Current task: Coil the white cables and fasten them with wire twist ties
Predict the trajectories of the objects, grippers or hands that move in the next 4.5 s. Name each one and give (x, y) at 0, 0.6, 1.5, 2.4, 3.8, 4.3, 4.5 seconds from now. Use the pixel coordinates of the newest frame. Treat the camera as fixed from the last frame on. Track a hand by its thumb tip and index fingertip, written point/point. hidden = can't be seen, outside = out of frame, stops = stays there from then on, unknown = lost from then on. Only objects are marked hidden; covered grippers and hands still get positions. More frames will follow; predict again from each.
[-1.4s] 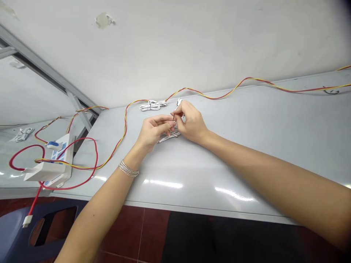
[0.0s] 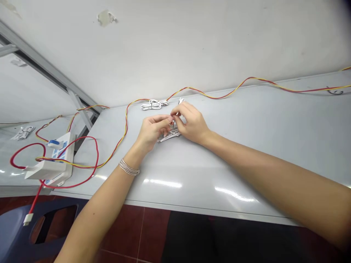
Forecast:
right hand: (177, 116)/(172, 118) (177, 115)/(173, 118) (177, 114)/(174, 116) (170, 115)/(173, 117) (175, 117)/(173, 118) stops

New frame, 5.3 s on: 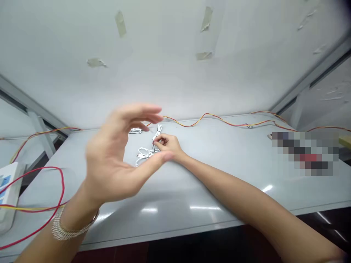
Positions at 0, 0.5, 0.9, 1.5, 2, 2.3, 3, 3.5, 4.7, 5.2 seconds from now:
right hand: (154, 142)/(154, 142) (152, 142)/(154, 141) (152, 145)/(152, 146) (152, 145)/(149, 145) (150, 146)/(148, 144) (150, 143)/(150, 142) (149, 145)/(150, 146) (148, 146)/(150, 148) (149, 148)/(152, 147) (148, 149)/(152, 149)

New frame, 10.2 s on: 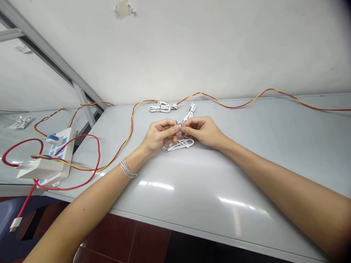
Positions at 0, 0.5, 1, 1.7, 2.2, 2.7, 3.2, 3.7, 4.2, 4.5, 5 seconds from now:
left hand: (182, 128)/(177, 130) (188, 133)/(182, 135) (186, 133)/(184, 133) (188, 134)/(183, 134) (184, 127)/(180, 130) (186, 127)/(180, 131) (185, 127)/(182, 132) (185, 130)/(180, 131) (180, 126)/(177, 127) (178, 127)/(179, 126) (176, 127)/(179, 126)
right hand: (178, 130)/(181, 132) (181, 130)/(183, 131) (181, 127)/(184, 128) (181, 127)/(183, 125) (183, 128)/(178, 124) (185, 128)/(178, 124) (186, 128)/(179, 127) (185, 130)/(181, 129) (179, 130)/(183, 128) (179, 130)/(182, 127) (179, 131)/(179, 131)

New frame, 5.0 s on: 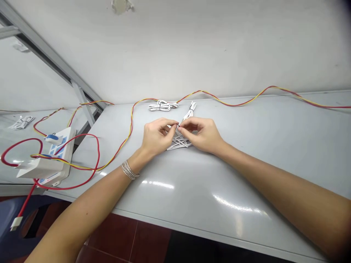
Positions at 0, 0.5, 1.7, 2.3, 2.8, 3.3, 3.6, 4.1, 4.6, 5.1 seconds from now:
left hand: (176, 126)/(179, 125) (182, 127)/(178, 127) (182, 126)/(176, 121) (183, 128)/(178, 124) (183, 130)/(178, 128) (185, 128)/(182, 129) (186, 128)/(181, 131) (186, 130)/(181, 132) (187, 129)/(182, 128) (183, 126)/(179, 125)
right hand: (179, 130)/(180, 130) (181, 128)/(182, 128) (181, 128)/(183, 128) (182, 124)/(183, 126) stops

